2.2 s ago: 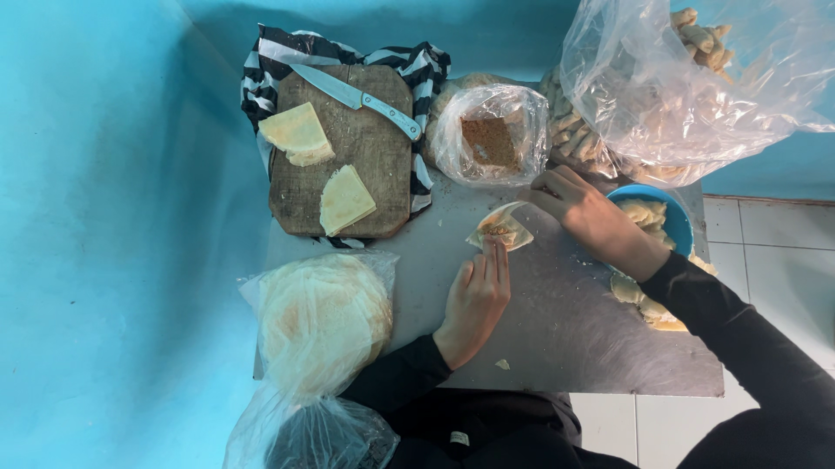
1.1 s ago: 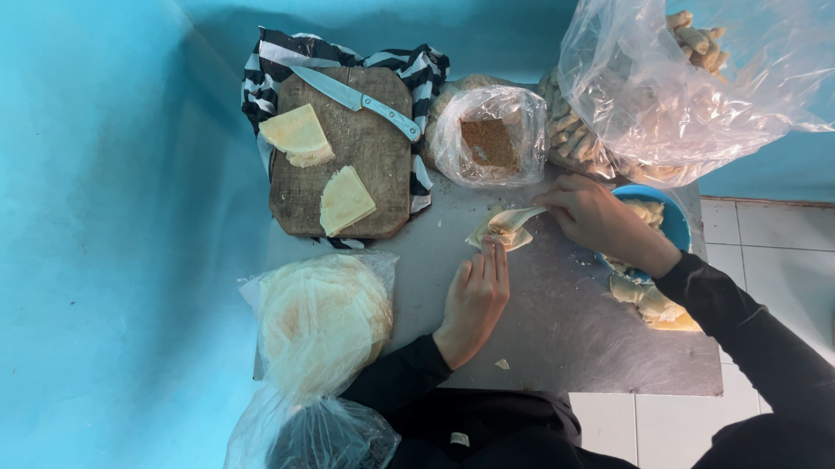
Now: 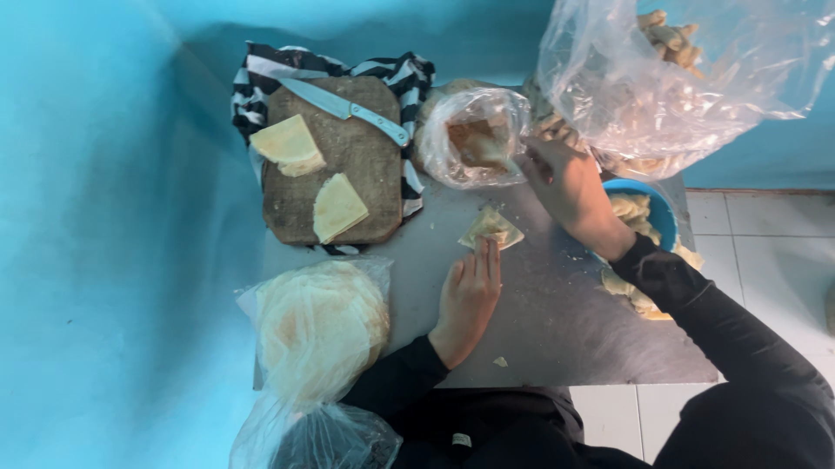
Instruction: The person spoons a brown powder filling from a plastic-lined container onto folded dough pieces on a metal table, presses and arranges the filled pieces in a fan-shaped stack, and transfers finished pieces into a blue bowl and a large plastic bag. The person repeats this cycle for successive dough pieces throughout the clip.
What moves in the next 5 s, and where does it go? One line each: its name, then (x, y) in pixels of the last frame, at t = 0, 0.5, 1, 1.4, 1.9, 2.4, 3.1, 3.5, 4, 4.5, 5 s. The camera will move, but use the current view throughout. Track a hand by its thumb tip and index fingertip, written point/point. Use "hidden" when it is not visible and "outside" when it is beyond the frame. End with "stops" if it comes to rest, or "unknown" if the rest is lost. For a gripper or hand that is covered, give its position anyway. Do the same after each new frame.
left hand: (482, 273)/(486, 234) (482, 282)/(484, 239) (476, 284)/(479, 240) (476, 283)/(478, 239) (469, 274)/(479, 238) (479, 276)/(481, 237) (483, 271)/(491, 232) (484, 271)/(491, 233) (470, 248)/(482, 225) (480, 223)/(473, 221) (462, 221)/(471, 212)
right hand: (526, 163)/(527, 142) (607, 285)/(618, 237) (591, 283)/(587, 253) (589, 278)/(595, 242) (582, 274)/(586, 247) (585, 269)/(581, 229) (528, 239)/(496, 210) (528, 246)/(514, 215) (502, 236)/(504, 215) (488, 223)/(494, 197) (485, 228)/(489, 204)

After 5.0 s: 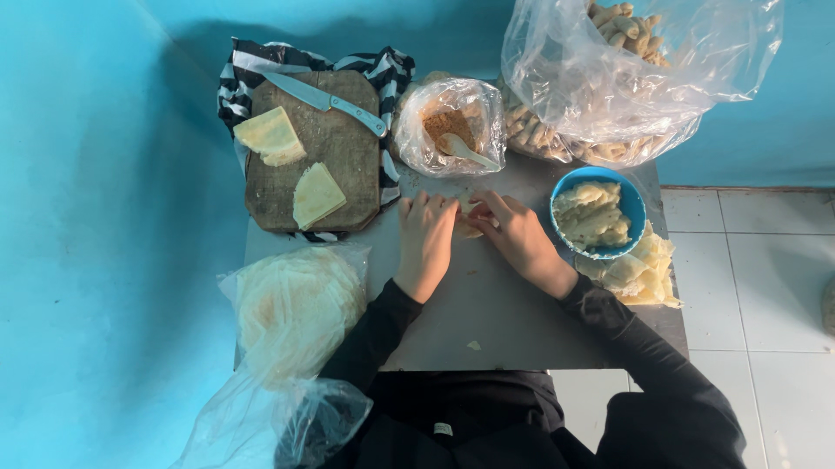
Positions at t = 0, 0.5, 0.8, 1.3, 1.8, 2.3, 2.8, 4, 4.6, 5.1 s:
thin dough wrapper with filling: (466, 208) (462, 205) (462, 204) (461, 204) (465, 204) (461, 203) (464, 202) (640, 34) (623, 49) hidden
left hand: (449, 216)/(457, 206) (457, 218)/(455, 213) (444, 217)/(451, 205) (445, 214)/(451, 208) (446, 216)/(452, 203) (435, 258)/(449, 237) (451, 261)/(458, 242) (446, 259)/(444, 249) (442, 259)/(440, 249) (439, 254)/(437, 244)
right hand: (472, 223)/(475, 199) (466, 217)/(470, 188) (467, 222)/(467, 192) (468, 213)/(473, 184) (469, 215)/(472, 193) (471, 207)/(475, 188) (474, 208)/(477, 177) (611, 68)/(624, 30) (605, 78)/(609, 55) (649, 70)/(644, 32)

